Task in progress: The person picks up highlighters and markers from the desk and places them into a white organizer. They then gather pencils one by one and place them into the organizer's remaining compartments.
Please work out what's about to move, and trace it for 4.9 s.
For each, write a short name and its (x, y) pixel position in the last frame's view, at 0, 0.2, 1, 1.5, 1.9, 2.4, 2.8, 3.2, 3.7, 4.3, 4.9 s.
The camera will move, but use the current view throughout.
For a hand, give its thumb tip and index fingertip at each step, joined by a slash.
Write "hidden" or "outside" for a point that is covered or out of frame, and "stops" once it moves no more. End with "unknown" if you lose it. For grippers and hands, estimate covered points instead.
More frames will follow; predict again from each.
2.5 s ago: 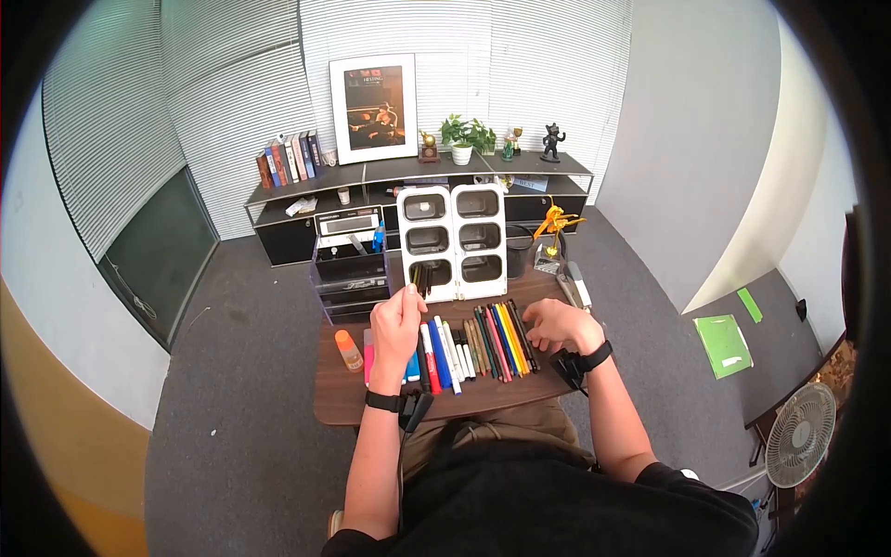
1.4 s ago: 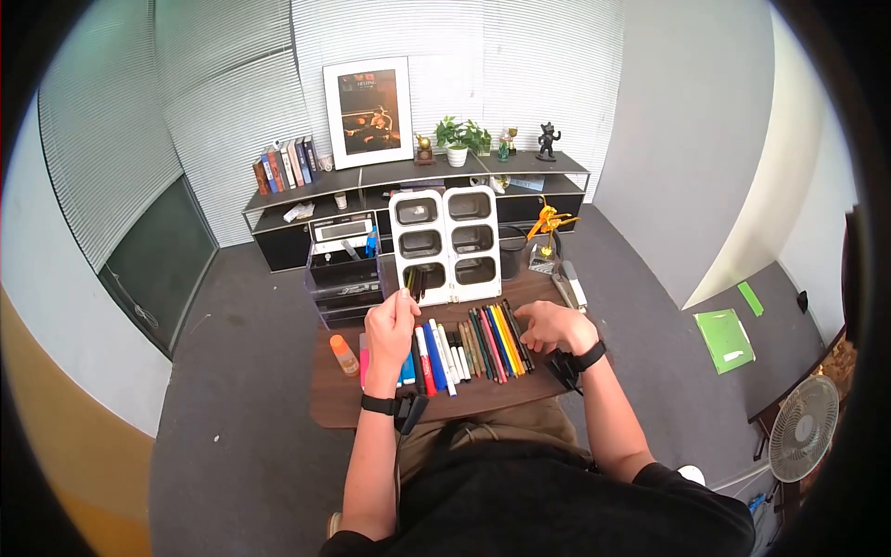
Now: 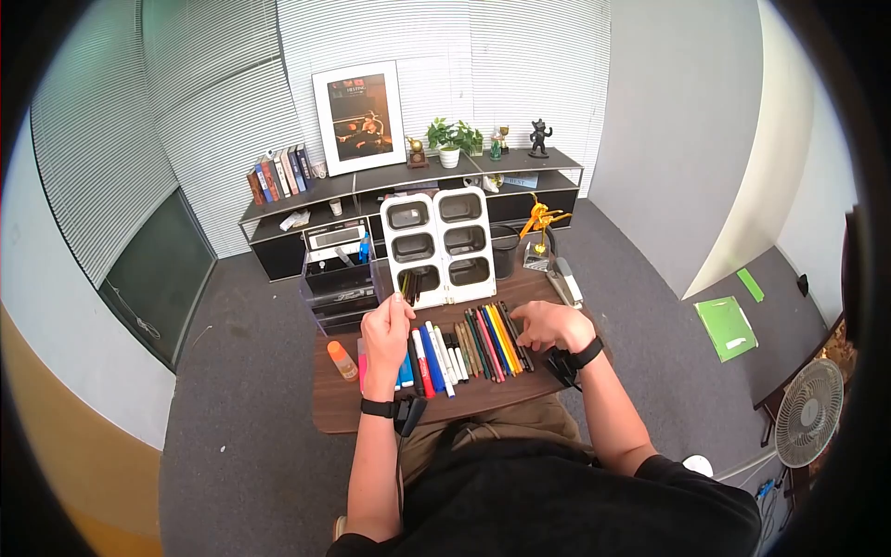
dark gray pencil: hidden hidden (418, 300) (437, 277) (531, 271) (519, 316) (518, 334) (517, 335) (516, 335) hidden hidden
right hand: (523, 342)/(513, 316) (521, 338)/(514, 315) (422, 299)/(414, 289) (463, 284)/(448, 273) (535, 246)/(534, 245) (518, 305)/(524, 307) (510, 307)/(514, 313) (511, 305)/(515, 311) (511, 302)/(515, 308) (436, 312)/(430, 287) (435, 286)/(428, 288)

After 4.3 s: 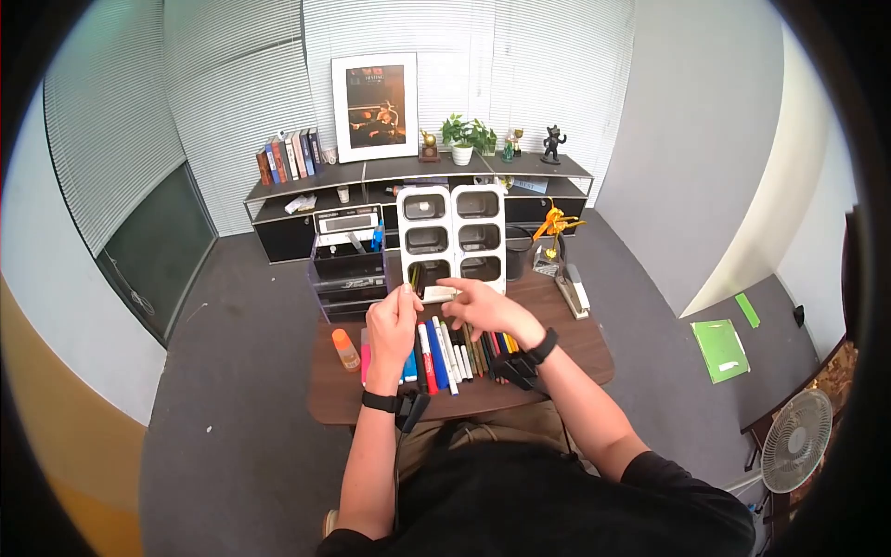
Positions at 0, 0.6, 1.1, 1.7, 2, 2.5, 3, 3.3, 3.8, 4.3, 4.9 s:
dark brown pencil: (427, 291) (435, 287) (524, 297) (534, 327) (533, 335) stops
dark pencil: hidden hidden hidden hidden hidden hidden hidden hidden (444, 302) (429, 304) (545, 296)
left hand: (404, 285)/(417, 309) (407, 287)/(417, 308) (407, 288)/(418, 311) (406, 287)/(417, 311) (403, 285)/(417, 311) (404, 285)/(417, 312) (406, 285)/(418, 304) (417, 285)/(428, 283) (428, 290)/(434, 292) (400, 298)/(415, 318) (391, 290)/(416, 289)
right hand: (446, 308)/(440, 282) (447, 281)/(439, 282) (530, 314)/(522, 288) (547, 353)/(543, 324) (534, 348)/(530, 325) (551, 261)/(554, 264) (533, 303)/(524, 315) (484, 307)/(476, 310) (477, 311)/(470, 311) (460, 346)/(444, 324) (547, 310)/(548, 289)

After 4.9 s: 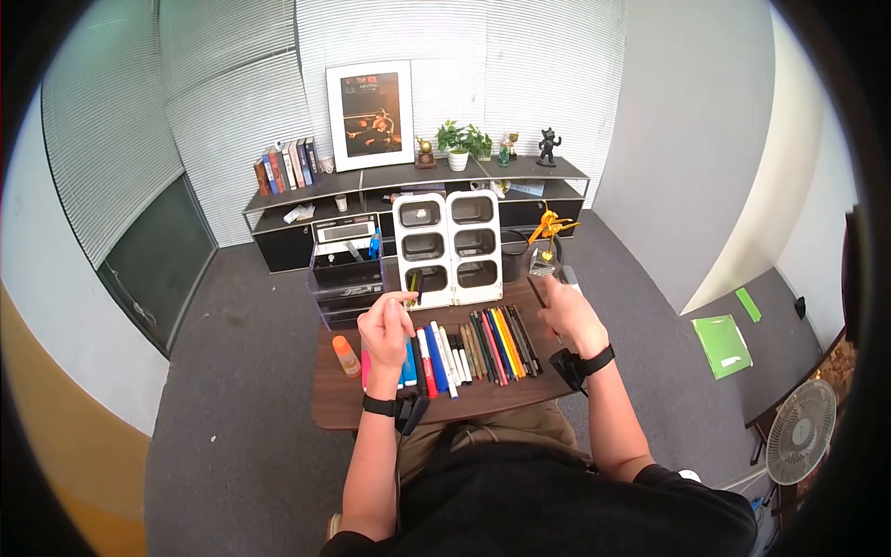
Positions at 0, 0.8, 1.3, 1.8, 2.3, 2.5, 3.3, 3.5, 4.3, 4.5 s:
dark pencil: (540, 298) (530, 336) stops
dark blue pencil: hidden hidden hidden hidden (428, 295) (433, 298) (492, 277) (513, 253) (536, 329) (535, 331)
left hand: (389, 296)/(413, 294) (391, 295)/(413, 298) (408, 291)/(417, 294) (420, 297)/(424, 295) (413, 298)/(426, 306) (412, 305)/(428, 316) (425, 309)/(445, 327) stops
right hand: (543, 312)/(544, 291) (527, 333)/(527, 319) (525, 324)/(527, 319) (523, 325)/(527, 319) (500, 318)/(491, 295) (462, 344)/(443, 292) (486, 296)/(477, 294) (513, 282)/(510, 268) (546, 353)/(536, 313) (547, 355)/(537, 314)

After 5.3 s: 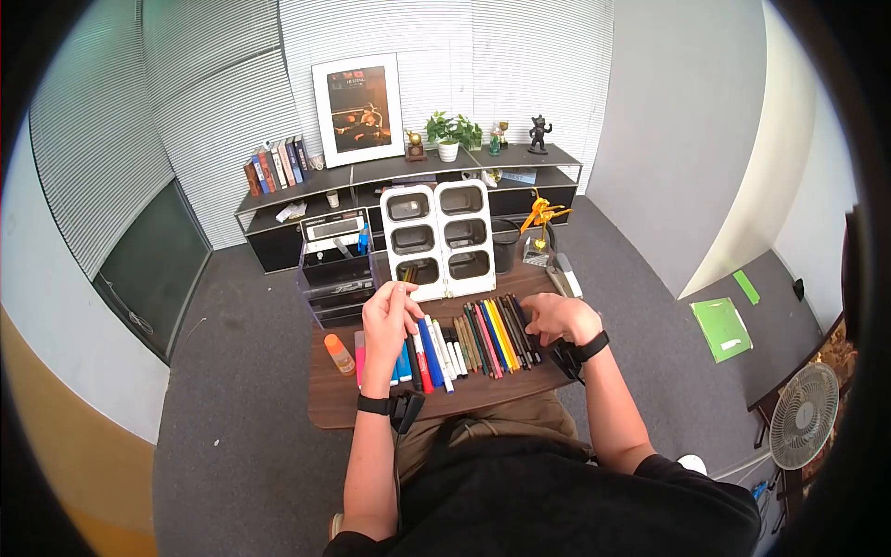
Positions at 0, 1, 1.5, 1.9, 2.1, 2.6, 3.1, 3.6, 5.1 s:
lime green pencil: hidden hidden (404, 282) (404, 283) (404, 283) (410, 276) (460, 266) (512, 279) (536, 329)
left hand: (399, 285)/(418, 292) (399, 285)/(409, 286) (395, 288)/(404, 286) (394, 289)/(402, 288) (393, 288)/(402, 288) (384, 286)/(393, 286) (424, 303)/(428, 299) (429, 308)/(436, 321) (406, 300)/(404, 288)
right hand: (529, 330)/(521, 307) (499, 321)/(493, 318) (523, 309)/(520, 302) (519, 308)/(517, 300) (515, 308)/(517, 300) (509, 301)/(512, 297) (465, 301)/(460, 272) (513, 288)/(521, 292) (520, 311)/(523, 305)

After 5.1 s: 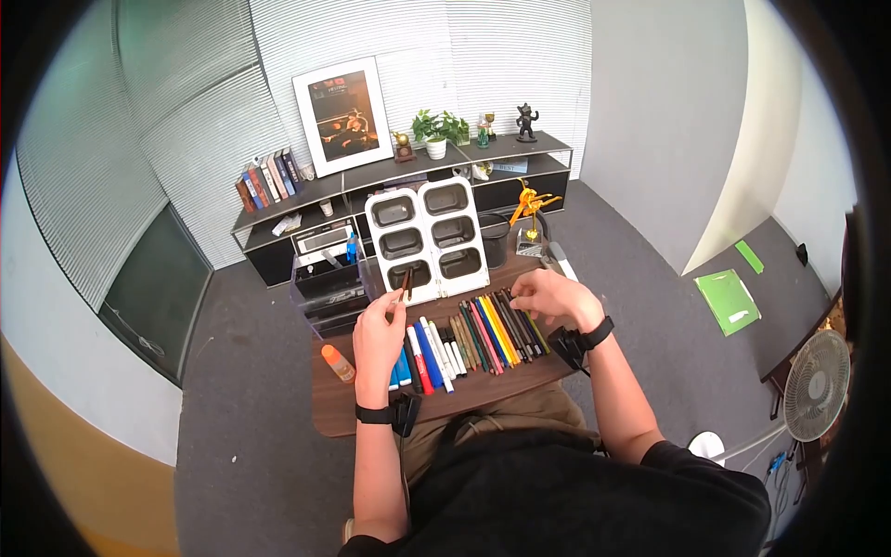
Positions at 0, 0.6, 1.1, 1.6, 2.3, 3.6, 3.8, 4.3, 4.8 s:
brown pencil: (404, 284) (397, 289) (389, 266) (449, 272) (526, 278) (538, 319) stops
gray-brown pencil: hidden (411, 285) (413, 295) (410, 291) (412, 288) (415, 287) (404, 289) (437, 307) (535, 281)
left hand: (398, 304)/(396, 293) (394, 294)/(397, 287) (370, 301)/(372, 295) (415, 311)/(423, 302) (414, 301)/(418, 310) (415, 301)/(413, 289) (390, 297)/(388, 293) (396, 304)/(397, 302) (406, 302)/(412, 297)
right hand: (514, 305)/(518, 298) (509, 307)/(513, 301) (477, 314)/(459, 280) (458, 304)/(443, 268) (545, 296)/(541, 286) (535, 312)/(535, 310) (529, 300)/(533, 292) (458, 321)/(462, 310) (540, 297)/(551, 309)

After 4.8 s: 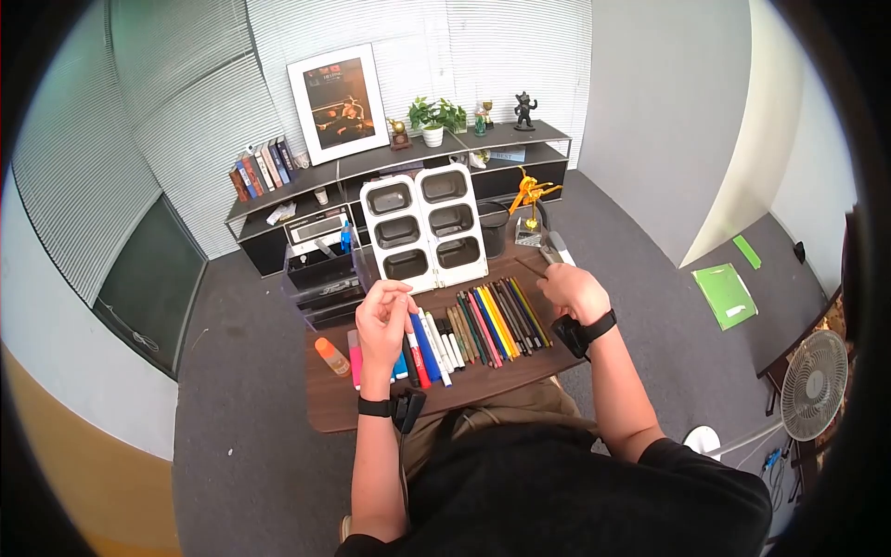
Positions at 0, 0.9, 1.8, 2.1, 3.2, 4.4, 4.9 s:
gray-brown pencil: (535, 272) (540, 306) (450, 300) (418, 278) (419, 274) (407, 272) (396, 281)
left hand: (402, 293)/(409, 288) (403, 294)/(409, 290) (433, 307)/(432, 295) (398, 292)/(391, 293) (411, 299)/(407, 278) (412, 296)/(408, 275) (419, 300)/(419, 300)
right hand: (540, 288)/(551, 300) (529, 303)/(543, 304) (474, 300)/(471, 292) (485, 278)/(484, 264) (518, 284)/(525, 280) (521, 295)/(531, 294) (519, 290)/(524, 284)

